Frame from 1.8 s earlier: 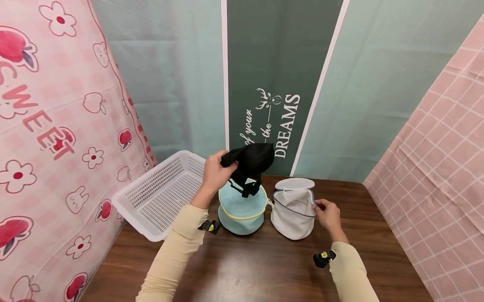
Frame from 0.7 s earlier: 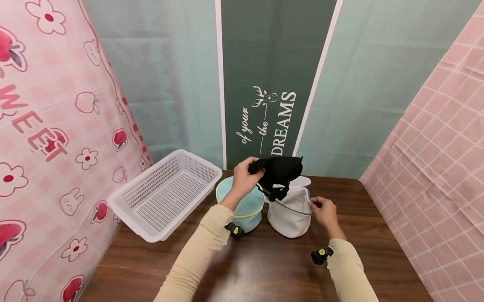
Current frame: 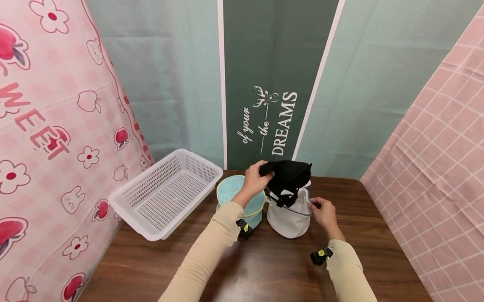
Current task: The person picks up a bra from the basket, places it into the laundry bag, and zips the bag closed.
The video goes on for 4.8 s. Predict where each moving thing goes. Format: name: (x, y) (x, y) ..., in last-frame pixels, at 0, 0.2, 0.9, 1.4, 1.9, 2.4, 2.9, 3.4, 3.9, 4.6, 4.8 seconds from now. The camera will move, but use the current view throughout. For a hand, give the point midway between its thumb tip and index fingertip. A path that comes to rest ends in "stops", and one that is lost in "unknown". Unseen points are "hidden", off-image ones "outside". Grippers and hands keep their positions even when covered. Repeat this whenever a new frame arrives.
black bra: (288, 178) (290, 180) (294, 185) (294, 188) (287, 189) (277, 186) (287, 191) (292, 193) (291, 196) (290, 201) (293, 208)
left hand: (278, 170) (281, 172) (288, 175) (289, 181) (278, 181) (267, 179) (277, 183) (283, 185) (281, 191) (286, 198) (292, 206)

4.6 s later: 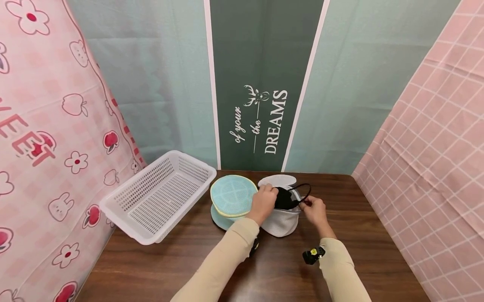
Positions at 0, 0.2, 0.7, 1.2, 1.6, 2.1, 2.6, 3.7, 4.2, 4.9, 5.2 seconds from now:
black bra: (284, 198) (287, 205) (287, 205) (287, 202) (290, 203) (286, 203) (286, 203) (287, 209) stops
left hand: (280, 196) (286, 203) (287, 203) (288, 202) (294, 213) (295, 221) (294, 222) (280, 212) (273, 210) (275, 207) (277, 206)

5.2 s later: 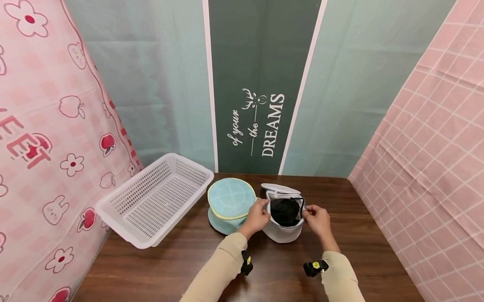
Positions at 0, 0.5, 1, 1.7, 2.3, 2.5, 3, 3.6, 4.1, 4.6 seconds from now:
right hand: (311, 214) (315, 211) (303, 203) (284, 213) (284, 218) (286, 218) (286, 215) (293, 210) (303, 201) (307, 194)

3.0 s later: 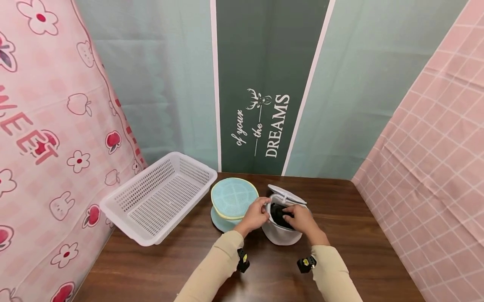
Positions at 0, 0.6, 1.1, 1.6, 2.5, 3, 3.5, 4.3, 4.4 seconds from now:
right hand: (289, 217) (297, 211) (306, 203) (310, 195) (310, 202) (308, 202) (314, 194) (316, 191) (317, 191)

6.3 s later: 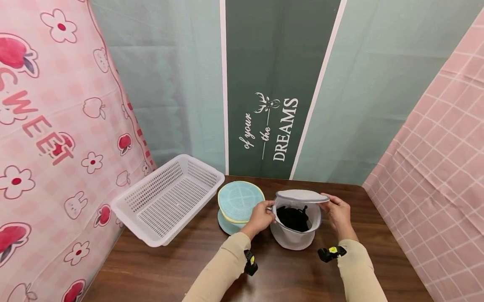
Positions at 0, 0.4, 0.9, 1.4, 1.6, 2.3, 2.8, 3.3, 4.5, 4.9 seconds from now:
left hand: (280, 212) (280, 212) (280, 211) (281, 211) (281, 211) (281, 210) (283, 211) (283, 212) (282, 204) (283, 197)
right hand: (329, 198) (330, 199) (331, 201) (327, 211) (326, 213) (330, 204) (324, 201) (323, 206) (324, 204) (320, 202)

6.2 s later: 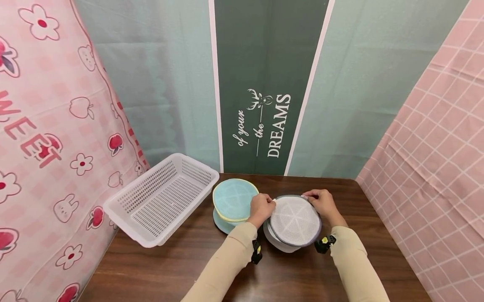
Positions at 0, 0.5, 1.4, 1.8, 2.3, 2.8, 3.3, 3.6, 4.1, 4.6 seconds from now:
left hand: (279, 205) (275, 204) (272, 202) (274, 210) (279, 190) (281, 192) (279, 199) (278, 200) (276, 200) (272, 200)
right hand: (312, 198) (318, 202) (324, 207) (324, 206) (322, 204) (319, 200) stops

